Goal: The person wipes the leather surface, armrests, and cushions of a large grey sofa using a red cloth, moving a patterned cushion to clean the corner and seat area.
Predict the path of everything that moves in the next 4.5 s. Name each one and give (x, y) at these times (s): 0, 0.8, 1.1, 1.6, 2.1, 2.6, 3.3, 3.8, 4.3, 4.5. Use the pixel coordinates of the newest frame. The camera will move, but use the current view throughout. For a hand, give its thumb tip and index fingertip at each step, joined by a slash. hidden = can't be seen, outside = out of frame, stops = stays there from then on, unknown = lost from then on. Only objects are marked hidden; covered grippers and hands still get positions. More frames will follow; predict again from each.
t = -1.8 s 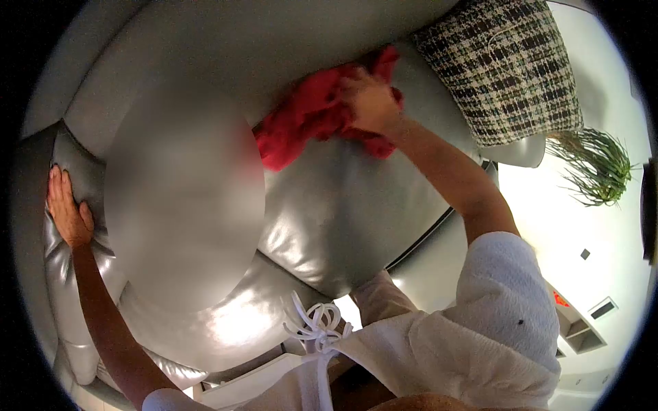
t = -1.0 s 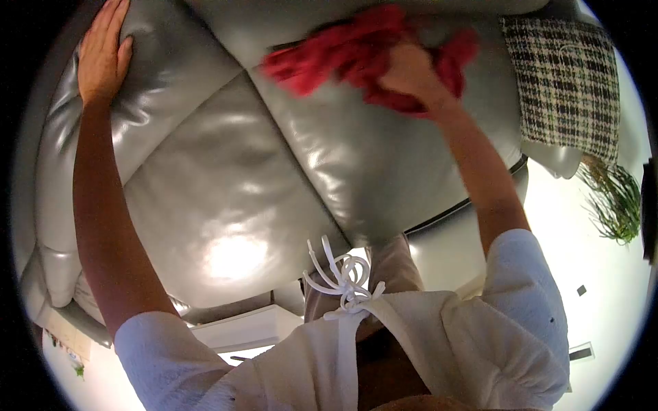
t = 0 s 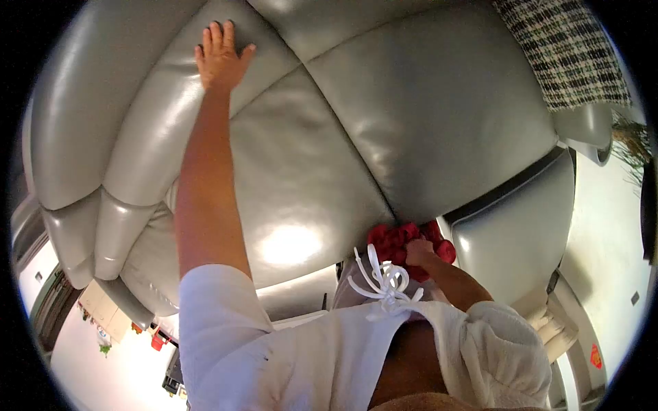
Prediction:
red cloth: (405, 245) (416, 129) (475, 230) (374, 75) (525, 94) (537, 128) (536, 130) (538, 124) stops
black and white plaid cushion: (563, 53) (563, 53) (563, 53) (563, 53) (563, 53) (563, 53) (556, 51) (472, 96) (386, 99) (386, 99)
left hand: (251, 44)/(228, 21) (365, 200)/(360, 184) (375, 160)/(369, 136) (403, 153)/(388, 114) (408, 154)/(387, 112) (401, 147)/(386, 111) (605, 101)/(610, 83) (570, 157)/(586, 136) (494, 14)/outside outside
right hand: (408, 259)/(408, 249) (431, 169)/(430, 147) (474, 226)/(477, 218) (389, 97)/(380, 84) (532, 119)/(534, 104) (539, 140)/(543, 131) (538, 136)/(542, 128) (538, 137)/(545, 130) (540, 138)/(546, 129) (542, 135)/(552, 128)

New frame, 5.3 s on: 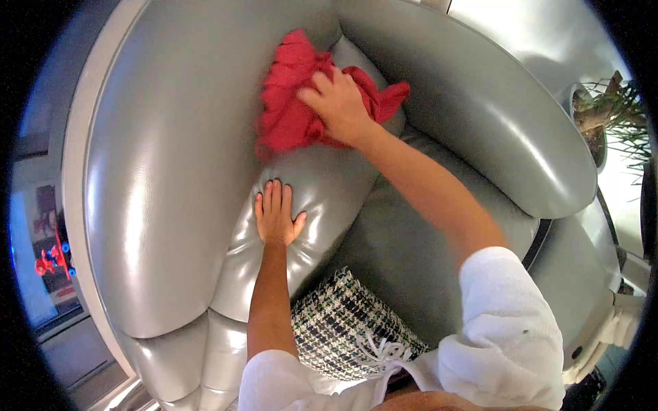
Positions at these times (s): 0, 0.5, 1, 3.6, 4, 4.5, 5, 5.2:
red cloth: (308, 101) (355, 76) (369, 87) (387, 23) (579, 151) (500, 31) (531, 71) (575, 111)
right hand: (318, 113)/(300, 92) (348, 54)/(351, 51) (385, 95)/(387, 80) (401, 18)/(405, 17) (573, 178)/(579, 158) (500, 4)/outside (502, 48)/(499, 40) (573, 111)/(571, 104)

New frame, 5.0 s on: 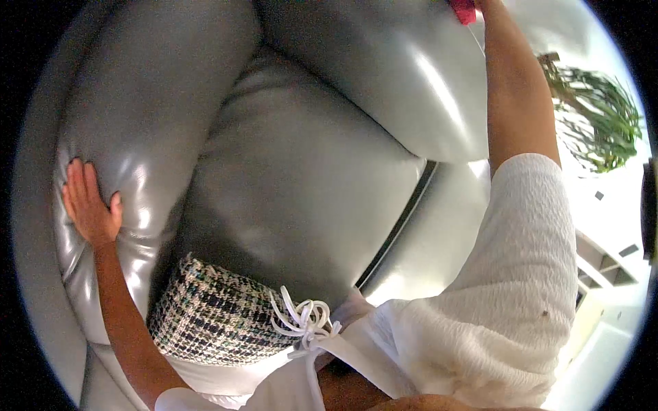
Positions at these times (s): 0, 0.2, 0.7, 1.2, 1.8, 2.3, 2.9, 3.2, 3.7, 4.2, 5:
red cloth: (464, 10) (498, 65) (463, 172) (420, 176) (421, 193) (338, 272) (330, 293) (410, 208) (367, 247) (261, 124) (387, 231)
black and white plaid cushion: (221, 316) (221, 316) (221, 316) (221, 316) (221, 316) (221, 316) (221, 316) (221, 316) (221, 316) (221, 316) (402, 83)
left hand: (115, 187)/(86, 158) (119, 189)/(90, 157) (116, 190)/(90, 167) (106, 183)/(85, 161) (108, 176)/(80, 155) (171, 222)/(139, 194) (268, 284)/(246, 265) (282, 317)/(240, 304) (276, 310)/(235, 288) (265, 304)/(234, 291) (528, 140)/(546, 99)
right hand: outside (496, 64)/(494, 58) (472, 161)/(474, 156) (419, 177)/(420, 172) (414, 194)/(413, 187) (335, 276)/(336, 274) (329, 288)/(324, 279) (423, 226)/(423, 217) (364, 250)/(361, 236) (246, 172)/(244, 153) (377, 241)/(376, 236)

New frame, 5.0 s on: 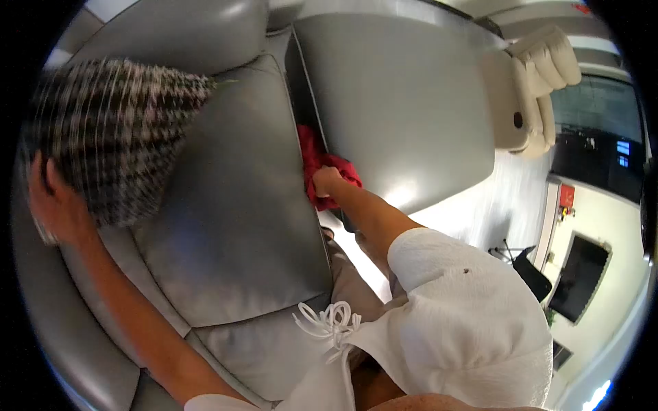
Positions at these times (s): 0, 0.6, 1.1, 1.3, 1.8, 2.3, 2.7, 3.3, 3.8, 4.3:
red cloth: (325, 173) (335, 227) (289, 127) (274, 95) (301, 205) (298, 95) (341, 223) (363, 158) (492, 147) (488, 99)
black and white plaid cushion: (111, 139) (135, 143) stops
left hand: (55, 167)/(41, 166) (226, 136)/(208, 125) unknown
right hand: (320, 190)/(320, 185) (337, 224)/(333, 220) unknown

